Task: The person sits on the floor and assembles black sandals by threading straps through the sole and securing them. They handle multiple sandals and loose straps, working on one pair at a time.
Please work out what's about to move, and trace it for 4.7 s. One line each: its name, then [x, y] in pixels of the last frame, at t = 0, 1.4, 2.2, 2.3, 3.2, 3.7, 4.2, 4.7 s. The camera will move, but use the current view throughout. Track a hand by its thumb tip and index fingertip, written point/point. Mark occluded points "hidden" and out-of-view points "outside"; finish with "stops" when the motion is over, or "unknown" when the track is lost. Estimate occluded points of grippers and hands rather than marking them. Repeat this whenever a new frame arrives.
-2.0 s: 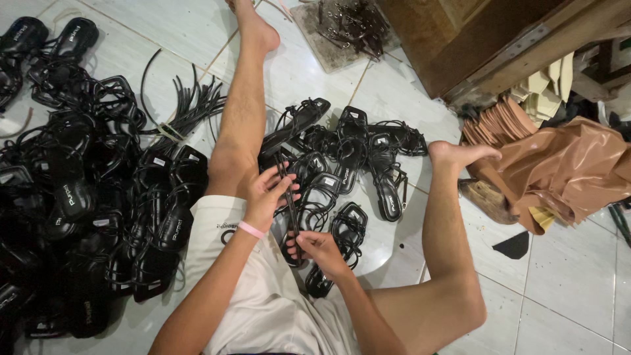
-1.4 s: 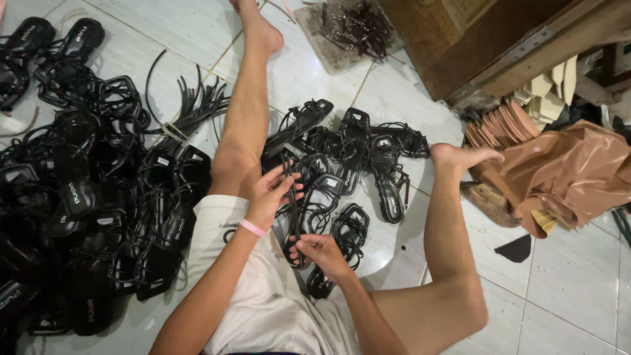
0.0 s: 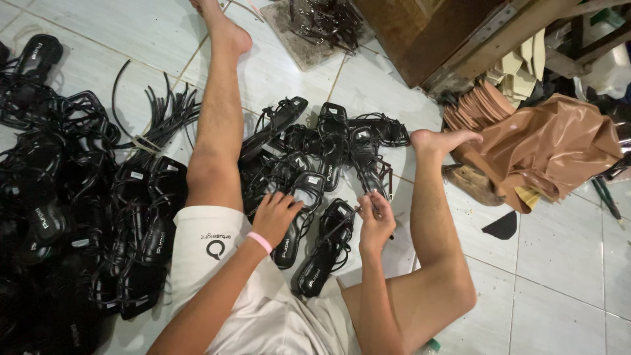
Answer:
black strappy sandal: [298, 219] [294, 233] [296, 234] [295, 234] [299, 232] [302, 232] [305, 231] [309, 232]
thin black strap with buckle: [371, 206] [329, 184] [324, 192] [323, 193] [322, 229] [326, 244] [329, 267] [332, 263]
left hand: [288, 214]/[300, 203] [284, 239]/[299, 233] [302, 243]/[305, 236] [301, 245]/[304, 240] [307, 245]/[308, 239] [307, 228]/[307, 224] [309, 227]/[308, 221] [313, 225]/[315, 221]
right hand: [366, 199]/[372, 192] [325, 179]/[327, 174] [320, 191]/[321, 184] [319, 195]/[319, 189] [324, 230]/[322, 225] [335, 256]/[331, 251] [336, 279]/[329, 271] [344, 280]/[338, 272]

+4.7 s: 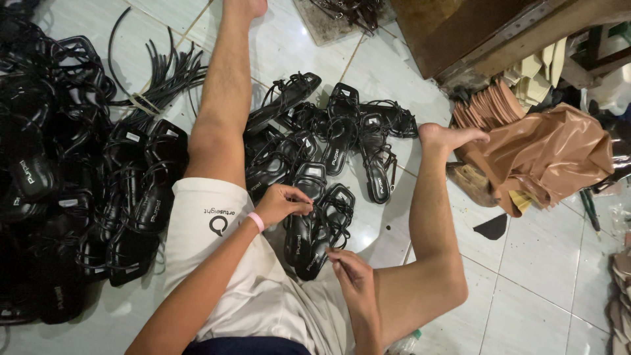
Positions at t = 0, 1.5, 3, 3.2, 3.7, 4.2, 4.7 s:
thin black strap with buckle: [324, 247] [308, 219] [318, 206] [326, 211] [337, 229] [322, 216] [319, 235]
left hand: [309, 208]/[311, 203] [310, 198]/[311, 197] [310, 203]/[312, 202] [313, 207]/[313, 204] [309, 205]/[311, 204] [305, 207]/[306, 205] [299, 206]/[298, 206]
right hand: [335, 264]/[330, 256] [307, 224]/[308, 225] [323, 208]/[319, 204] [337, 214]/[332, 218] [362, 246]/[359, 246] [324, 217]/[314, 214] [322, 238]/[315, 233]

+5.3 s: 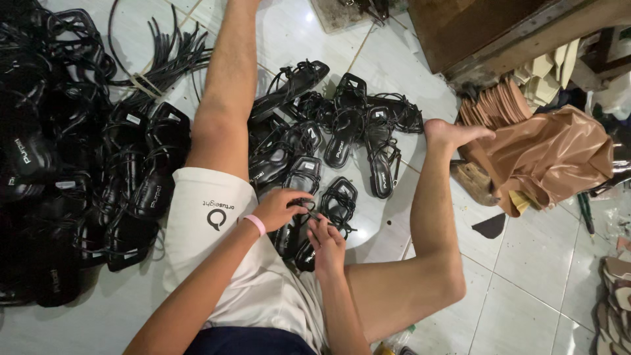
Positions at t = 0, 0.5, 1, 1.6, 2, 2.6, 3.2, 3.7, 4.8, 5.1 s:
thin black strap with buckle: [321, 219] [324, 225] [323, 219] [312, 219] [314, 215] [316, 222] [325, 212] [329, 209] [313, 201] [311, 201]
left hand: [304, 210]/[311, 197] [301, 210]/[305, 201] [297, 214]/[302, 197] [295, 203]/[300, 195] [299, 207]/[304, 194] [300, 201]/[306, 193] [301, 203]/[306, 187] [300, 205]/[301, 188] [297, 202]/[302, 194] [299, 203]/[301, 194]
right hand: [325, 221]/[318, 217] [327, 226]/[320, 223] [327, 221]/[319, 220] [314, 219]/[307, 216] [322, 216]/[313, 211] [314, 220]/[308, 215] [324, 211]/[318, 203] [344, 206]/[342, 196] [321, 207]/[318, 200] [322, 207]/[316, 200]

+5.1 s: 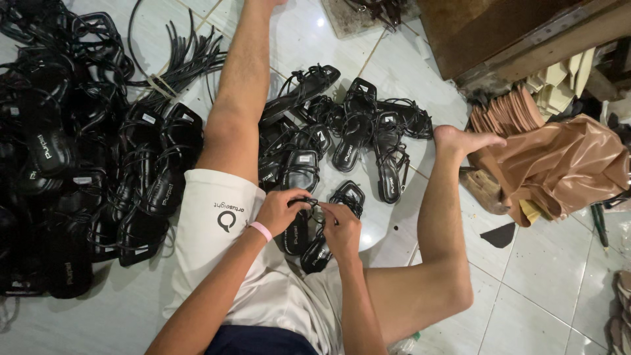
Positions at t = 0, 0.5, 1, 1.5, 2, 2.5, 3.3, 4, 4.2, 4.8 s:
thin black strap with buckle: [318, 204] [310, 204] [305, 201] [293, 200] [303, 208] stops
left hand: [306, 206]/[308, 197] [310, 210]/[310, 199] [298, 200]/[303, 194] [273, 196]/[275, 192] [294, 225]/[304, 218] [294, 220]/[305, 218] [294, 215]/[297, 212] [300, 213]/[297, 203] [295, 225]/[295, 207] [288, 214]/[291, 214]
right hand: [329, 210]/[323, 203] [319, 206]/[317, 199] [301, 213]/[309, 194] [308, 209]/[311, 196] [307, 213]/[311, 197] [311, 213]/[313, 198] [305, 215]/[310, 201] [306, 220]/[306, 199] [303, 219]/[308, 195] [303, 219]/[312, 193]

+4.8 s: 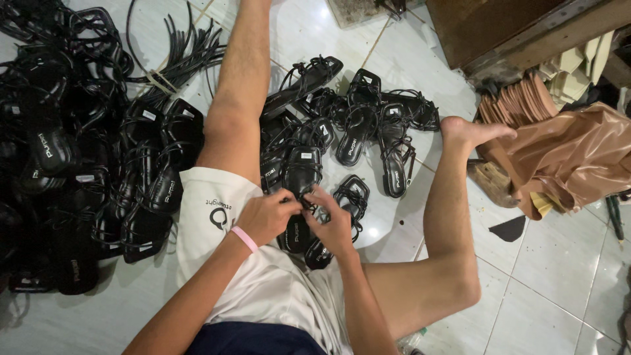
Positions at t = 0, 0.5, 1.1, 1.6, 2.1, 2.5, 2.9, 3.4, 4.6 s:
black strappy sandal: [301, 200] [302, 201] [298, 204] [298, 206] [298, 210] [297, 210] [296, 209] [297, 211] [302, 216]
left hand: [292, 210]/[296, 209] [297, 205]/[297, 203] [306, 213]/[304, 199] [303, 214]/[303, 203] [301, 219]/[304, 213] [301, 212]/[300, 207] [304, 206]/[299, 204] [299, 208]/[294, 207] [310, 232]/[309, 209]
right hand: [307, 214]/[316, 187] [317, 208]/[314, 195] [313, 209]/[310, 200] [313, 210]/[310, 205] [313, 211]/[309, 209] [313, 211]/[311, 198] [303, 214]/[306, 204] [302, 218]/[305, 211] [308, 224]/[312, 213]

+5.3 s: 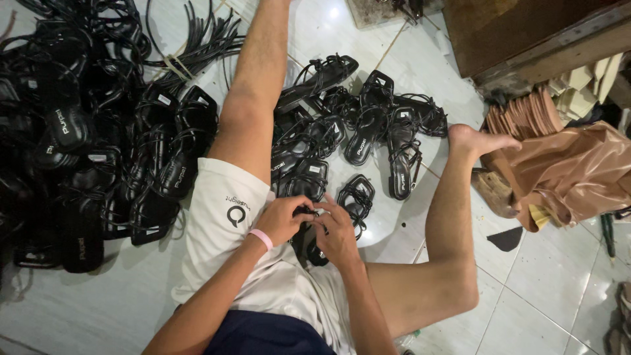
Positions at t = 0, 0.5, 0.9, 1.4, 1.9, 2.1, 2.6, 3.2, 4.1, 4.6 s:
left hand: [311, 217]/[310, 208] [305, 216]/[307, 196] [311, 216]/[309, 206] [306, 208]/[306, 204] [301, 213]/[308, 195] [304, 218]/[311, 202] [310, 213]/[312, 206] [310, 218]/[311, 210] [307, 222]/[308, 209] [308, 222]/[311, 202]
right hand: [318, 223]/[316, 220] [311, 223]/[315, 216] [310, 220]/[313, 216] [311, 220]/[314, 214] [321, 209]/[317, 198] [321, 211]/[317, 205] [320, 210]/[317, 208] [322, 208]/[316, 206] [318, 207]/[313, 209] [330, 219]/[330, 217]

